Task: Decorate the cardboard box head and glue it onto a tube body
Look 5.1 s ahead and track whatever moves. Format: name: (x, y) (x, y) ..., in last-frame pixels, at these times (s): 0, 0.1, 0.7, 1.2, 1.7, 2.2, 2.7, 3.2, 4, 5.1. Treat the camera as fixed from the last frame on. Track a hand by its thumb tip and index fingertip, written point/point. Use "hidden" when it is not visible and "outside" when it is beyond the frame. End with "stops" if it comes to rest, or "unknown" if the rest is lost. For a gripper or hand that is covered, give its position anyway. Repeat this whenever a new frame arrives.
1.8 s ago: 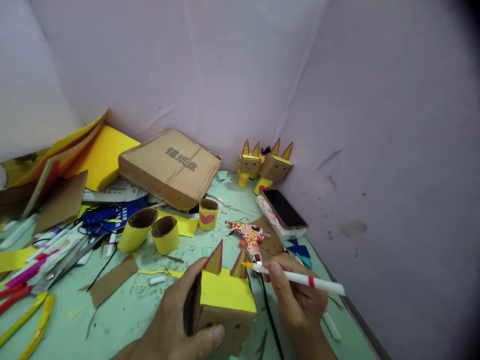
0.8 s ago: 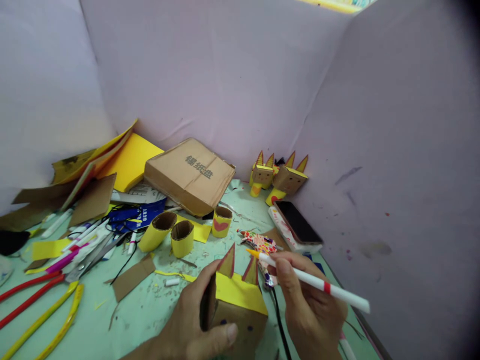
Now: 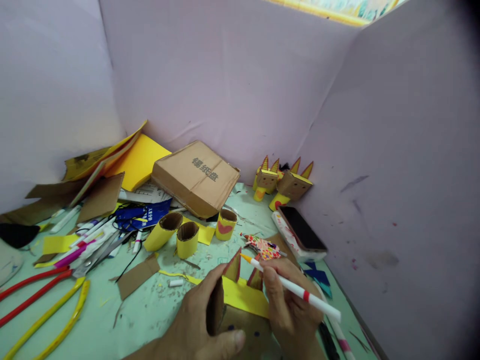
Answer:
white marker with orange tip and red band: (291, 286) (290, 286) (289, 283) (285, 284) (283, 284) (282, 284) (275, 284) (275, 284) (289, 278) (283, 280)
right hand: (266, 267)/(257, 277) (265, 267)/(256, 275) (267, 264)/(257, 284) (263, 268)/(255, 288) (259, 271)/(251, 286) (258, 272)/(254, 291) (253, 275)/(248, 288) (253, 275)/(248, 287) (265, 265)/(258, 283) (262, 269)/(257, 287)

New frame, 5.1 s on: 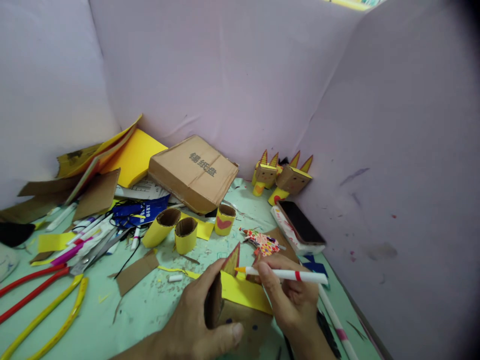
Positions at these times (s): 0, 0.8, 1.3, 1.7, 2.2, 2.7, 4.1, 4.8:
cardboard box head with pointed ears: (241, 310) (240, 309) (240, 309) (239, 307) (239, 308) (239, 306) (240, 299) (239, 300)
white marker with orange tip and red band: (282, 274) (282, 274) (278, 277) (277, 276) (278, 278) (280, 276) (291, 265) (291, 265)
left hand: (237, 331)/(231, 259) (239, 331)/(233, 258) (239, 329)/(231, 258) (238, 326)/(233, 258) (237, 330)/(229, 258) (236, 325)/(230, 256) (238, 304)/(228, 251) (236, 307)/(226, 248)
right hand: (261, 264)/(256, 281) (259, 264)/(253, 279) (259, 267)/(254, 281) (258, 266)/(253, 279) (255, 270)/(248, 281) (261, 265)/(255, 272) (272, 254)/(267, 272) (274, 254)/(268, 271)

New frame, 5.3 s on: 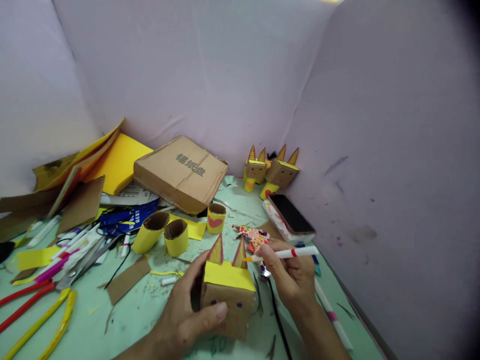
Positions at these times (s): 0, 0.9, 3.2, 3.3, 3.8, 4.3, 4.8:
cardboard box head with pointed ears: (227, 296) (227, 293) (236, 276) stops
white marker with orange tip and red band: (281, 254) (277, 255) hidden (333, 279) (286, 288) (268, 303) (259, 319)
small white marker cap: (167, 282) (167, 282) (167, 282) (167, 282) (198, 292) (212, 310) (213, 317)
left hand: (225, 304)/(216, 247) (226, 302)/(216, 247) (163, 259)/(171, 262) (162, 270)/(169, 274) (195, 288)/(194, 300) (214, 311)/(215, 322) (214, 314)/(217, 324)
right hand: (264, 247)/(266, 270) (260, 248)/(256, 263) unknown

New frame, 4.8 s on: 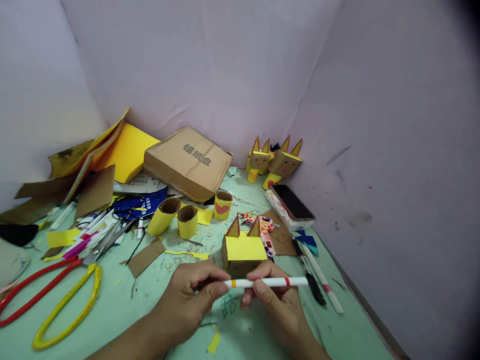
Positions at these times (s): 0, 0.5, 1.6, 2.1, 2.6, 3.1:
cardboard box head with pointed ears: (244, 253) (244, 253) (244, 253) (245, 252) (239, 256) (237, 260)
white marker with orange tip and red band: (268, 282) (268, 282) hidden (320, 261) stops
left hand: (228, 280)/(230, 290) (225, 289)/(231, 301) (220, 259)/(210, 236) (239, 268)/(225, 230) (235, 260)/(233, 235) (236, 279)/(232, 240)
right hand: (255, 280)/(249, 282) (254, 285)/(246, 287) (330, 278)/(311, 252) (244, 266)/(252, 219) (243, 254)/(251, 223) (261, 248)/(264, 222)

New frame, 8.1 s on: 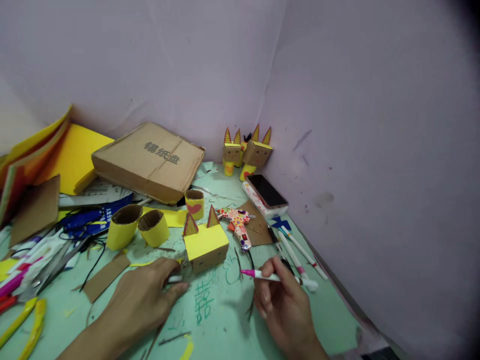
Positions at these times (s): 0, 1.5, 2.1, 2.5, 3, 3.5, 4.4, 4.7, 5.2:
cardboard box head with pointed ears: (206, 246) (227, 266) stops
white marker with pink tip and brown band: (279, 278) (248, 229) (253, 228) (249, 231) (246, 232) (239, 236) (250, 230) (246, 231) (246, 229)
left hand: (179, 277)/(178, 275) (223, 281)/(210, 229) (221, 280)/(208, 229) (222, 283)/(210, 228) (219, 285)/(210, 231) (218, 285)/(208, 229) (222, 283)/(209, 230) stops
right hand: (275, 259)/(264, 278) (227, 222)/(225, 229) (234, 220)/(227, 231) (227, 226)/(221, 227) (226, 228)/(221, 233) (222, 232)/(217, 244) (230, 225)/(223, 228) stops

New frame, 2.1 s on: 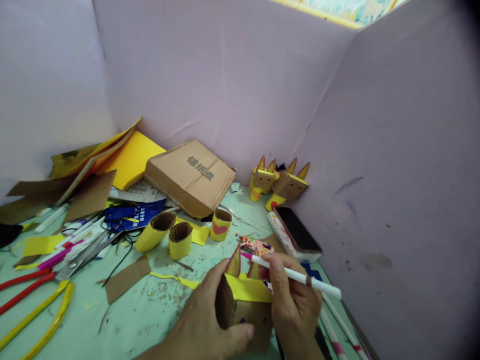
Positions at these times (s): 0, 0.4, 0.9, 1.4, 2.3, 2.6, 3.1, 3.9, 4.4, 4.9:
white marker with pink tip and brown band: (292, 274) (287, 277) (283, 277) (274, 278) (287, 275) (282, 275) (283, 272) (282, 269) (277, 271) (285, 271)
right hand: (271, 257)/(258, 267) (261, 262)/(253, 261) (260, 264)/(251, 268) (255, 267)/(247, 280) (264, 261)/(254, 262) (261, 261)/(250, 268) (261, 260)/(251, 265) (262, 259)/(253, 272) (259, 261)/(253, 278) (270, 260)/(261, 270)

